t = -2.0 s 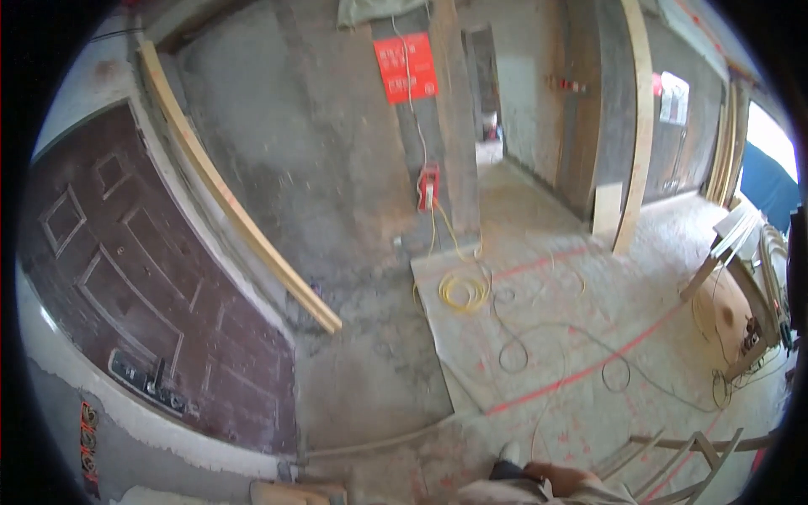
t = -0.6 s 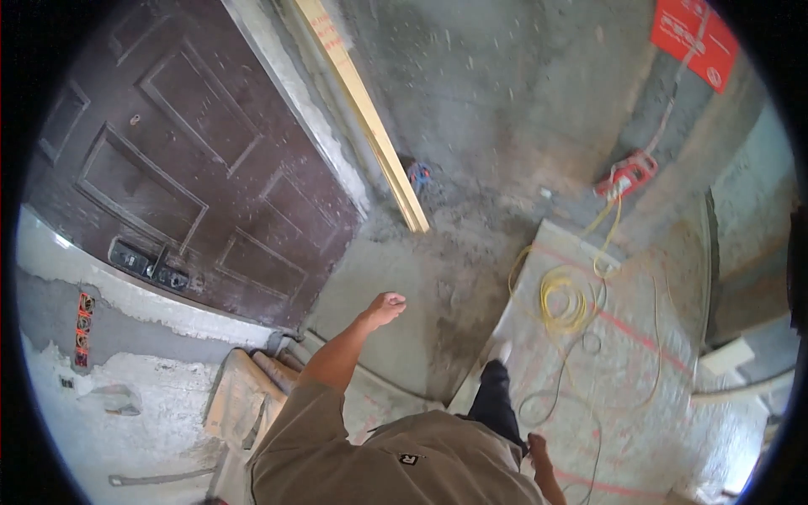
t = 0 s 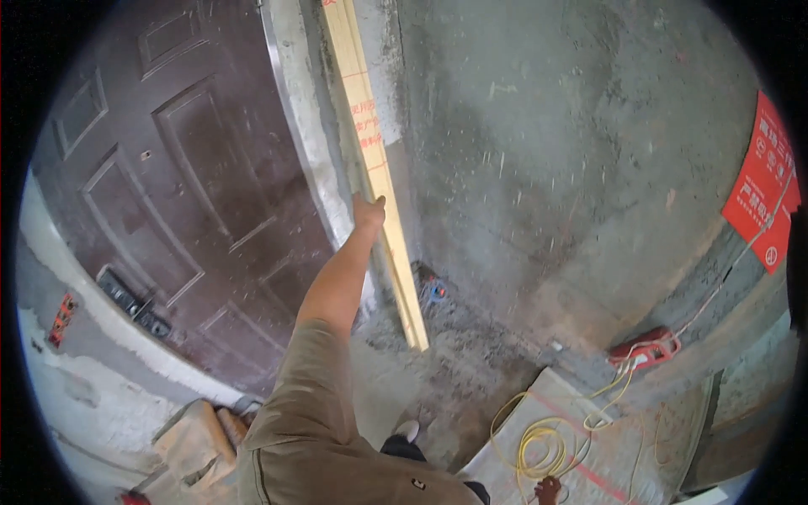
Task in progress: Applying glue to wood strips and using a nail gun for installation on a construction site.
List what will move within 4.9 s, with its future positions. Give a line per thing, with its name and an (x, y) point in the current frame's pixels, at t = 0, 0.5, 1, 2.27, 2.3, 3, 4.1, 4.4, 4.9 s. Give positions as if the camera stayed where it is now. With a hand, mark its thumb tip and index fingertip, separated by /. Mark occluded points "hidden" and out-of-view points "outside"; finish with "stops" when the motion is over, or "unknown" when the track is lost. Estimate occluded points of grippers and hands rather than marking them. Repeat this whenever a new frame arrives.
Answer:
long wooden board with red print: (376, 177) (363, 127) (427, 204) hidden hidden hidden hidden hidden hidden
left hand: (381, 199)/(356, 195) (382, 147)/(353, 134) (406, 202)/(407, 193) unknown
right hand: (543, 473)/(543, 472) (552, 436)/(547, 436) outside outside outside unknown

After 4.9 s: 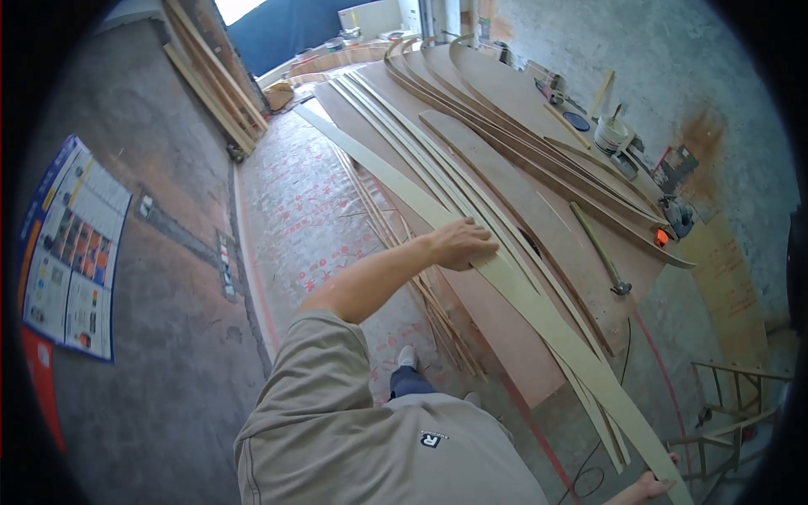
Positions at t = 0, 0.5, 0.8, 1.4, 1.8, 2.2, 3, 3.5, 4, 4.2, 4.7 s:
long wooden board with red print: (473, 246) (421, 229) (438, 248) (454, 280) (451, 261) (434, 231) (430, 237) (437, 247) (470, 215) (527, 242) (652, 390)
left hand: (477, 265)/(489, 253) (407, 224)/(416, 203) (444, 286)/(452, 298) (449, 263)/(458, 271) (447, 243)/(456, 255) (423, 204)/(429, 209) (441, 268)/(421, 252) (464, 283)/(453, 276) (484, 235)/(473, 227) (493, 214)/(490, 208) (540, 241)/(549, 248)
right hand: (676, 480)/(679, 467) (591, 473)/(588, 461) (562, 418)/(555, 402) (559, 442)/(572, 450) (580, 444)/(575, 445) (590, 447)/(593, 444) (568, 439)/(572, 438) (575, 452)/(572, 453) (655, 450)/(641, 446) (669, 456)/(663, 446) outside/(701, 500)

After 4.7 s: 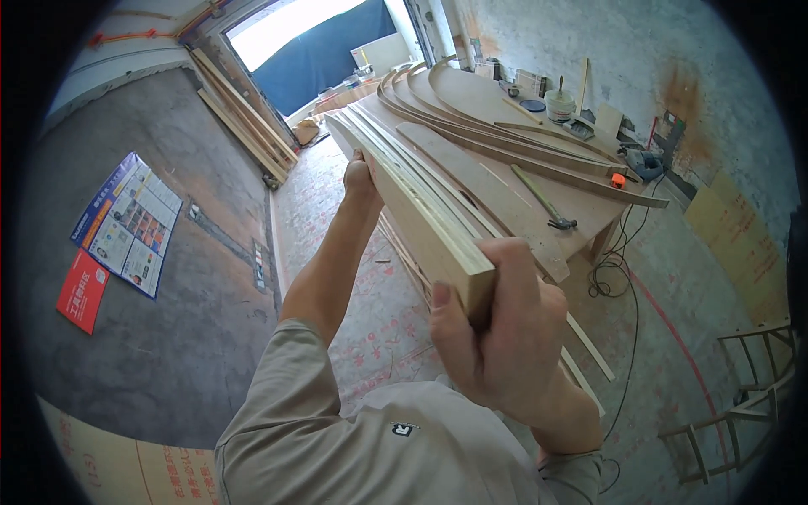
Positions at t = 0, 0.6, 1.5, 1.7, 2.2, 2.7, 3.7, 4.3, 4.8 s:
long wooden board with red print: (379, 170) (360, 176) (373, 172) (403, 165) (398, 204) (379, 160) (378, 216) (375, 188) (374, 181)
left hand: (369, 148)/(368, 147) (345, 146)/(344, 146) (356, 148)/(362, 145) (378, 163)/(395, 164) (395, 174)/(406, 181) (385, 147)/(374, 146) (395, 237)/(396, 214) (394, 218)/(412, 204) (372, 193)/(382, 188)
right hand: (434, 284)/(468, 260) (387, 288)/(405, 261) (431, 283)/(459, 253) (628, 363)/(647, 333) outside (497, 474)/(510, 477) (702, 375)/(727, 351) (546, 355)/(548, 338) (488, 331)/(486, 334)

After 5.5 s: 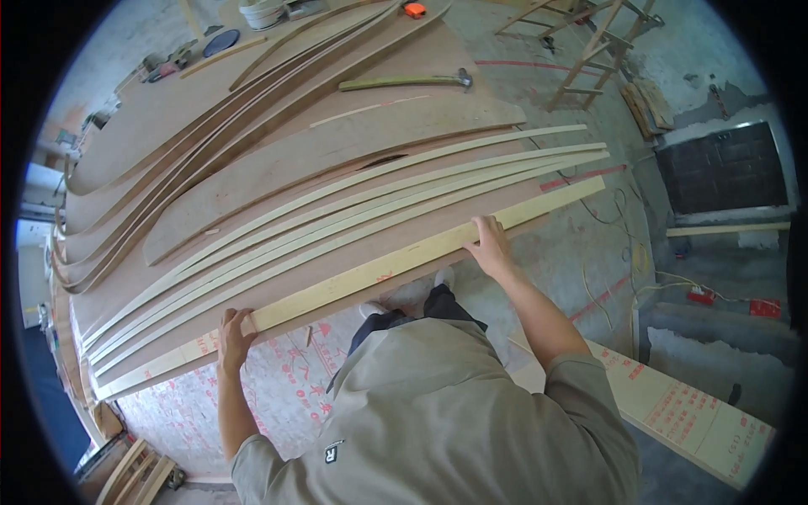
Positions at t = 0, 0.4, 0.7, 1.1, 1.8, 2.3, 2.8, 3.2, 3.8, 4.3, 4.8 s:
long wooden board with red print: (347, 283) (278, 318) stops
thin wooden strip: (347, 240) (347, 240) (347, 240) (347, 240) (347, 240) (347, 240) (347, 240) (293, 274) (298, 293) (282, 309) (300, 300)
white glue bucket: (263, 10) (263, 10) (263, 10) (263, 10) (273, 9) (280, 7) (313, 122) (313, 137) stops
left hand: (256, 336)/(249, 313) (265, 334)/(260, 312) (257, 271)/(249, 260) (282, 167)/(266, 158) (299, 178)/(270, 162) (292, 165)/(267, 149) (267, 174)/(251, 159) (319, 266)/(320, 256) (323, 288)/(321, 279) (288, 316)/(272, 312) (281, 318)/(277, 302)
right hand: (469, 239)/(482, 224) (467, 260)/(456, 238) (439, 193)/(435, 169) (317, 32)/(322, 41) (281, 4)/(289, 14) outside (374, 105)/(366, 109) (402, 196)/(404, 184) (436, 242)/(435, 233) (441, 254)/(433, 235) (436, 251)/(429, 239)

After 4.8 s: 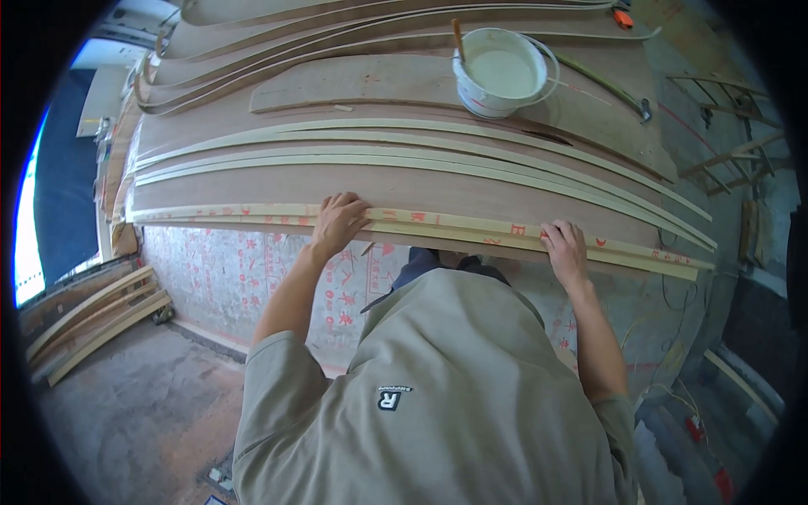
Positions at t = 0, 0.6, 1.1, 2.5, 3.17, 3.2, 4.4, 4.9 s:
thin wooden strip: (391, 215) (407, 217) (348, 213) (411, 220) (413, 219) (412, 220) (375, 216) (386, 217)
glue brush with wooden handle: (460, 44) (460, 44) hidden (543, 65) (535, 82) (533, 81) (544, 77) (553, 87)
left hand: (365, 224)/(368, 206) (368, 224)/(369, 208) (375, 224)/(376, 212) (379, 232)/(381, 219) (361, 227)/(369, 213) (359, 227)/(368, 213) (332, 221)/(340, 210) (331, 219)/(338, 204)
right hand: (545, 240)/(546, 226) (543, 223)/(548, 202) (481, 49)/(487, 46) (557, 70)/(551, 74) (573, 122)/(555, 112) (567, 117)/(552, 109) (564, 102)/(549, 96) (575, 121)/(557, 115)

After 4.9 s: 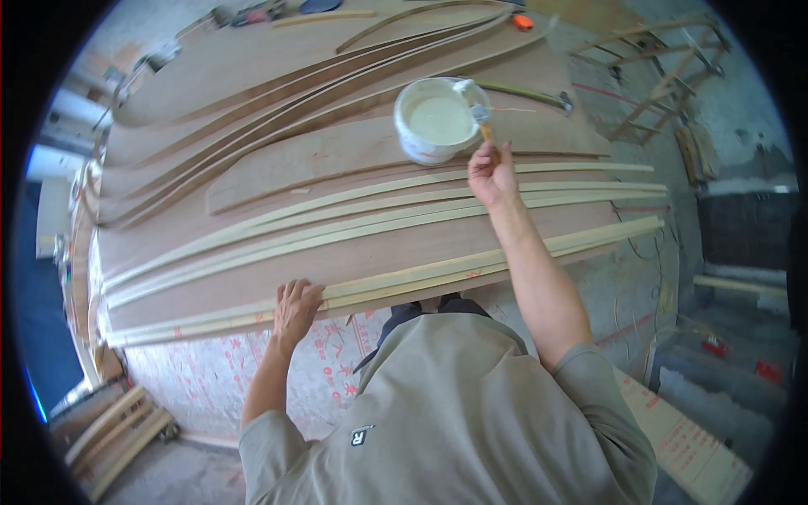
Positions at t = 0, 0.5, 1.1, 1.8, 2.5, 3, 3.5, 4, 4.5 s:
thin wooden strip: (366, 284) (427, 272) (458, 254) stops
glue brush with wooden handle: (480, 116) (609, 231) (618, 246) (645, 236) (650, 231) (666, 227) (617, 245) (627, 242) (629, 237)
left hand: (318, 303)/(321, 286) (419, 293)/(422, 271) (519, 275)/(523, 242) (519, 276)/(523, 241) (520, 279)/(523, 241) (519, 280)/(524, 242) (520, 279)/(524, 242) (522, 280)/(525, 242) (520, 283)/(530, 245)
right hand: (507, 140)/(491, 141) (623, 254)/(617, 248) (624, 258)/(621, 253) (646, 245)/(643, 242) (658, 239)/(654, 237) (669, 235)/(665, 232) (627, 250)/(621, 249) (632, 250)/(628, 248) (631, 248)/(627, 246)

